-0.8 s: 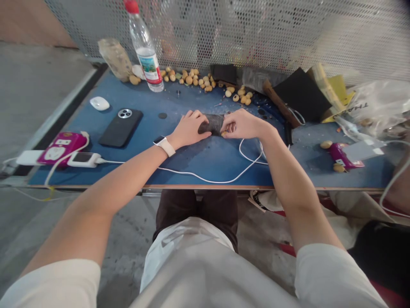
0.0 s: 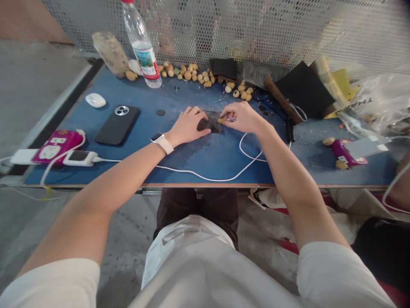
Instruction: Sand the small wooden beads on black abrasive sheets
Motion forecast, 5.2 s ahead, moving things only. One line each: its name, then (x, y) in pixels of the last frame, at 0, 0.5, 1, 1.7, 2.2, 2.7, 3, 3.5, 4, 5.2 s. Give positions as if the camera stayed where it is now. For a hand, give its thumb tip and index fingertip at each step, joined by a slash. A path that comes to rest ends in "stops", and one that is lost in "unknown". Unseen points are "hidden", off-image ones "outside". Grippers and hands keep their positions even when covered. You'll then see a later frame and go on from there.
small tan wooden bead: (220, 121) (220, 120) (221, 122) (220, 123) (218, 118) (218, 126) (217, 116) (217, 121) (215, 129) (211, 130)
right hand: (220, 125)/(217, 121) (218, 124)/(215, 121) (219, 126)/(214, 124) (217, 125)/(215, 122) (215, 120)/(216, 121) (216, 127)/(215, 126) (213, 123)/(212, 121) (214, 125)/(214, 123) (212, 131)/(212, 128) (210, 135)/(208, 131)

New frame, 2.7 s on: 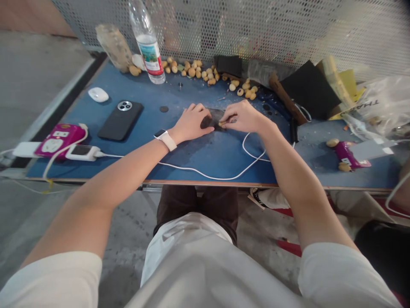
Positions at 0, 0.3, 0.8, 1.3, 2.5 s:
small tan wooden bead: (221, 124) (220, 113) (220, 119) (218, 127) (214, 128)
right hand: (219, 125)/(218, 124) (216, 121)/(215, 118) (217, 123)/(217, 121) (214, 128)/(215, 126) (212, 132)/(211, 129)

